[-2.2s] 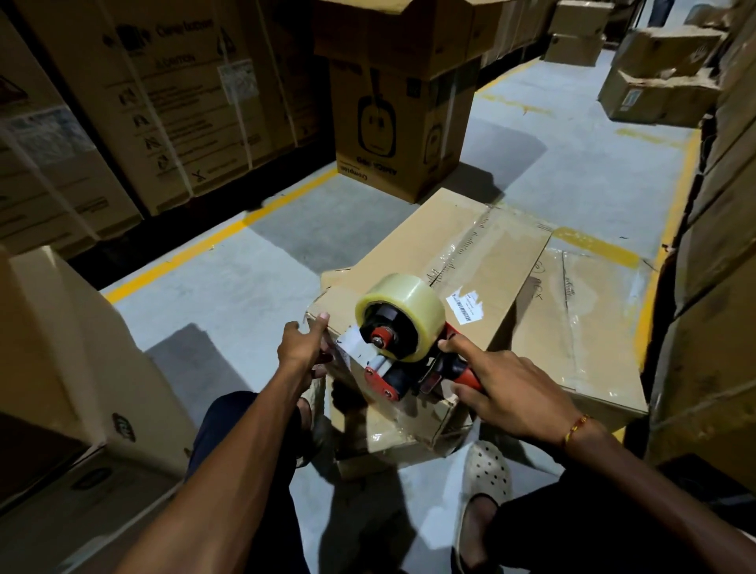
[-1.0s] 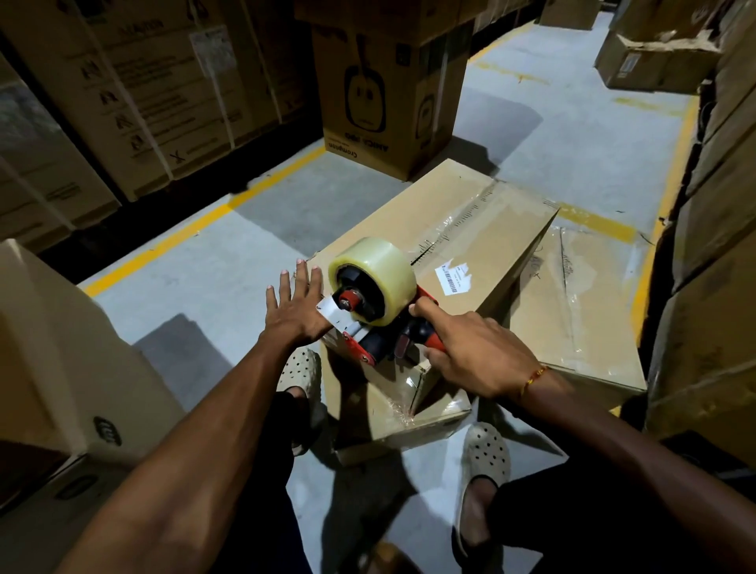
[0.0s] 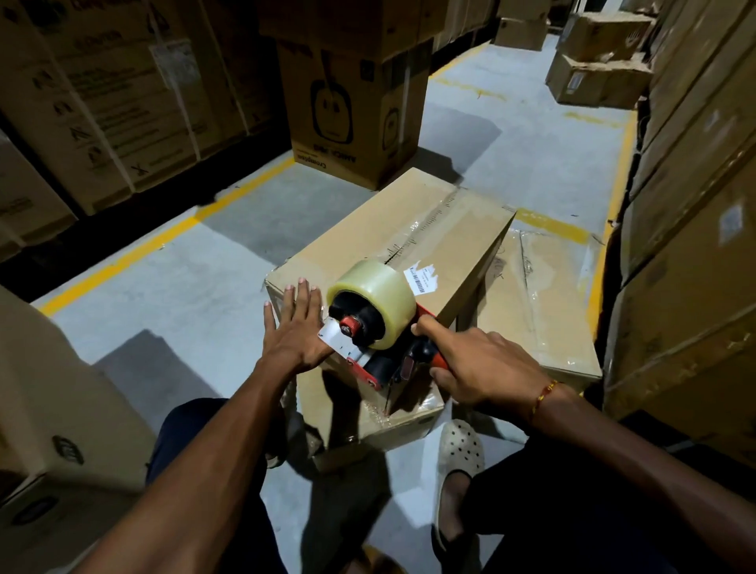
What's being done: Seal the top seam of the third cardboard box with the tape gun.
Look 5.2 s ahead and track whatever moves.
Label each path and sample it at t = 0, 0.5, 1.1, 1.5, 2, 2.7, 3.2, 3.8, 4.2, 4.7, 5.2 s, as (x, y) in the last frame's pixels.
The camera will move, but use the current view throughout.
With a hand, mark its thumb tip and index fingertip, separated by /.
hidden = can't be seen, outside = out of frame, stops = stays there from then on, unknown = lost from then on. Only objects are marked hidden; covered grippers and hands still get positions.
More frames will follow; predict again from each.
red and black tape gun with clear tape roll: (380, 331) (395, 345) (411, 348) (417, 354) (416, 355) (423, 356) (471, 337) (482, 308) (436, 280) (417, 261) (415, 263)
long cardboard box with torn white label: (396, 260) (394, 262) (395, 261) (396, 265) (399, 269) (399, 269) (394, 267) (388, 266) (386, 274) (382, 273) (380, 280)
left hand: (338, 338)/(312, 287) (350, 353)/(320, 295) (352, 346)/(322, 296) (366, 341)/(322, 298) (362, 278)/(364, 312) (409, 278)/(403, 294) (373, 339)/(372, 333) (392, 365)/(367, 335) (363, 384)/(344, 337) (349, 339)/(339, 345) (338, 350)/(329, 372)
right hand: (430, 361)/(412, 321) (443, 376)/(427, 331) (461, 384)/(442, 340) (465, 387)/(450, 346) (462, 392)/(447, 348) (457, 394)/(444, 345) (501, 371)/(500, 344) (479, 336)/(495, 323) (418, 304)/(438, 295) (402, 279)/(415, 274) (375, 342)/(375, 344)

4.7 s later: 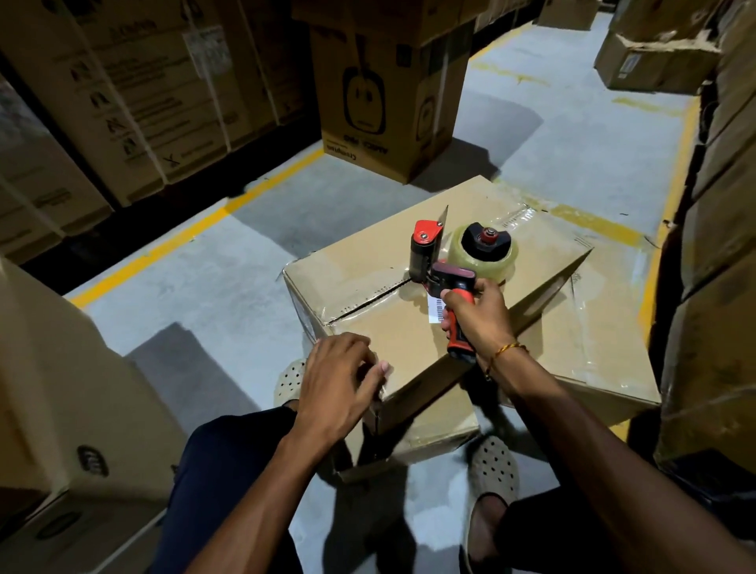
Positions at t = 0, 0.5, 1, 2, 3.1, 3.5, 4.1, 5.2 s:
left hand: (384, 360)/(372, 364) (371, 370)/(360, 391) (378, 412)/(378, 414) (381, 418)/(378, 415) (344, 365)/(346, 370) (343, 373)/(336, 371) (338, 363)/(329, 337) (320, 280)/(298, 272)
right hand: (443, 293)/(458, 286) (414, 367)/(414, 369) (393, 399)/(389, 394) (370, 394)/(378, 393) (348, 375)/(358, 368) (349, 376)/(355, 358) (368, 407)/(355, 375) (347, 371)/(357, 362)

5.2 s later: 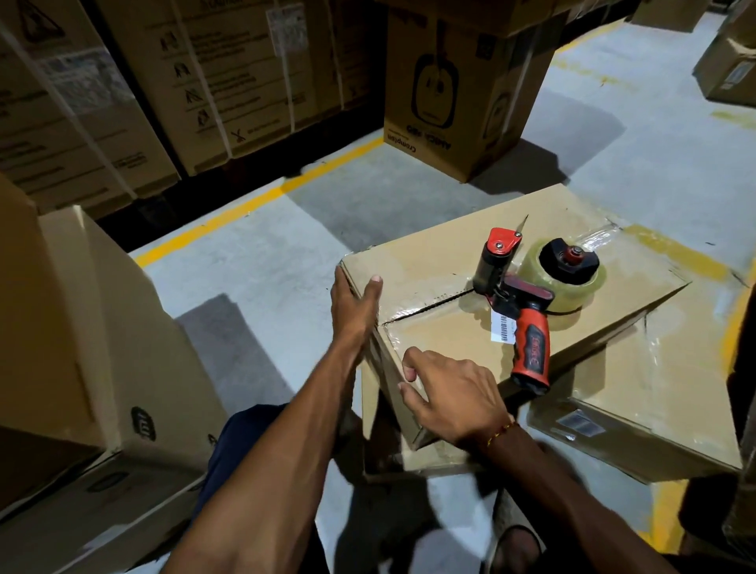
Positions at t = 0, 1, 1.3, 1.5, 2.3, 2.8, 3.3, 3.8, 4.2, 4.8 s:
red and black tape gun with clear tape roll: (534, 289) (534, 289) (534, 289) (534, 289) (534, 289) (534, 289) (534, 289) (532, 290) (541, 289) (651, 285)
long cardboard box with torn white label: (494, 298) (497, 295) (495, 297) (498, 299) (505, 308) (507, 308) (505, 303) (510, 301) (492, 294) (471, 292)
left hand: (379, 277)/(356, 265) (372, 273)/(351, 254) (366, 275)/(353, 259) (372, 276)/(334, 264) (450, 431)/(431, 397) (445, 393)/(425, 385) (461, 353)/(441, 322) (512, 391)/(495, 308) (430, 364)/(450, 294) (487, 351)/(468, 301)
right hand: (400, 380)/(412, 371) (403, 406)/(399, 348) (425, 424)/(410, 376) (423, 420)/(411, 372) (459, 448)/(446, 379) (457, 429)/(443, 373) (535, 389)/(530, 406) (551, 309)/(526, 328) (526, 309)/(523, 318) (631, 339)/(641, 341)

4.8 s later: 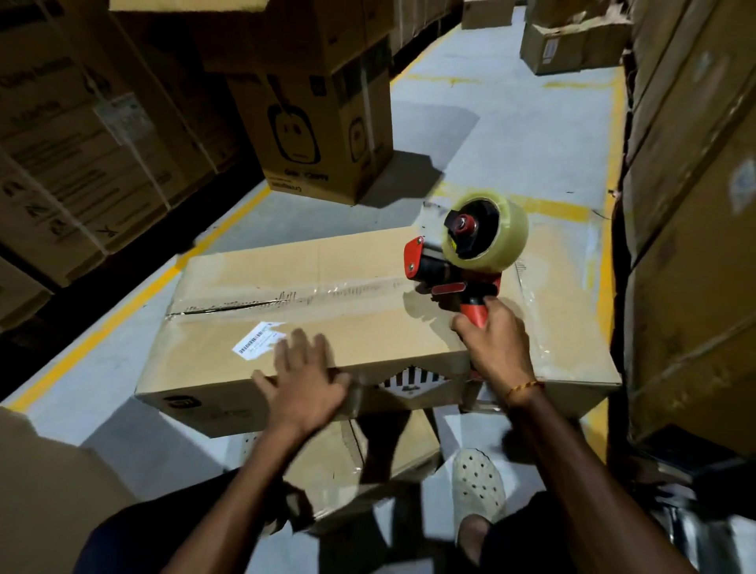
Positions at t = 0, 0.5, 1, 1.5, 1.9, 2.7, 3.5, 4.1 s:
red and black tape gun with clear tape roll: (465, 260) (441, 271) (435, 268) (369, 306) (394, 296) (421, 332) (357, 369) (339, 376)
long cardboard box with torn white label: (319, 320) (287, 339) (288, 336) (276, 355) (287, 349) (306, 384) (346, 385) (198, 535)
left hand: (348, 370)/(322, 328) (421, 345)/(386, 314) (412, 405)/(409, 329) (373, 439)/(368, 377) (394, 399)/(371, 384) (293, 421)/(270, 407) (268, 390)/(263, 367) (248, 358)/(285, 373)
right hand: (455, 315)/(465, 313) (430, 324)/(432, 325) (427, 322)/(438, 322) (388, 365)/(396, 345) (403, 355)/(414, 342) (434, 401)/(445, 386) (353, 446)/(359, 431) (368, 450)/(378, 426)

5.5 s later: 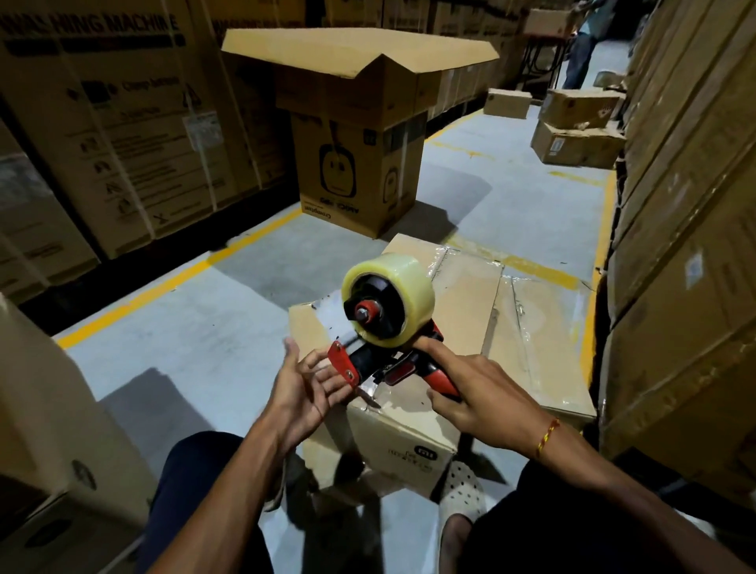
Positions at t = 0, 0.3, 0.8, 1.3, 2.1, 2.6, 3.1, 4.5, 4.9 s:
red and black tape gun with clear tape roll: (387, 334) (377, 337) (379, 329) (396, 323) (379, 365) (377, 371) (379, 371) (343, 363) (333, 361)
long cardboard box with torn white label: (423, 337) (423, 337) (423, 337) (423, 337) (423, 337) (423, 337) (423, 337) (374, 319) (379, 312)
left hand: (298, 332)/(341, 351) (348, 371)/(358, 372) (351, 365)/(357, 358) (304, 343)/(296, 351) (286, 362)/(289, 372) (288, 361)/(286, 373) (285, 374)/(287, 377) (303, 358)/(295, 348) (303, 368)/(296, 347)
right hand: (426, 385)/(406, 337) (420, 389)/(397, 339) (420, 383)/(398, 334) (443, 372)/(417, 325) (419, 413)/(397, 369) (416, 419)/(396, 375) (419, 420)/(397, 379) (393, 399)/(356, 365) (390, 387)/(351, 352)

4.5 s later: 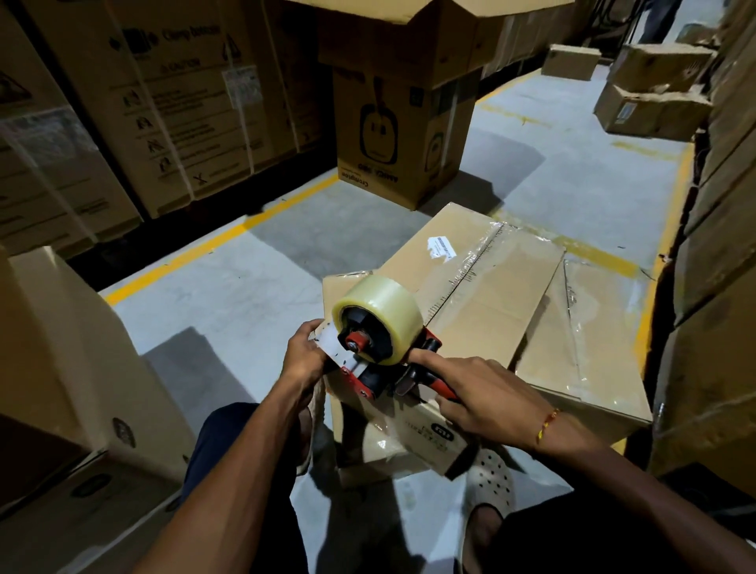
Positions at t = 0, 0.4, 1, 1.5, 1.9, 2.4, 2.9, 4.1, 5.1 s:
red and black tape gun with clear tape roll: (384, 347) (374, 343) (416, 368) (397, 335) (390, 329) (412, 346) (413, 348) (441, 378) (454, 378)
long cardboard box with torn white label: (441, 310) (445, 300) (472, 316) (463, 293) (463, 283) (472, 288) (474, 293) (490, 302) (494, 297)
left hand: (339, 335)/(331, 323) (338, 345)/(331, 322) (365, 350)/(340, 343) (348, 343)/(347, 328) (349, 328)/(352, 327) (367, 340)/(358, 344) (376, 361)/(383, 357) (395, 387)/(399, 387) (406, 371)/(409, 374)
right hand: (437, 390)/(399, 350) (434, 377)/(394, 335) (482, 407)/(439, 361) (448, 376)/(414, 334) (440, 366)/(407, 323) (465, 391)/(427, 341) (466, 392)/(427, 343) (503, 408)/(456, 360) (507, 422)/(473, 372)

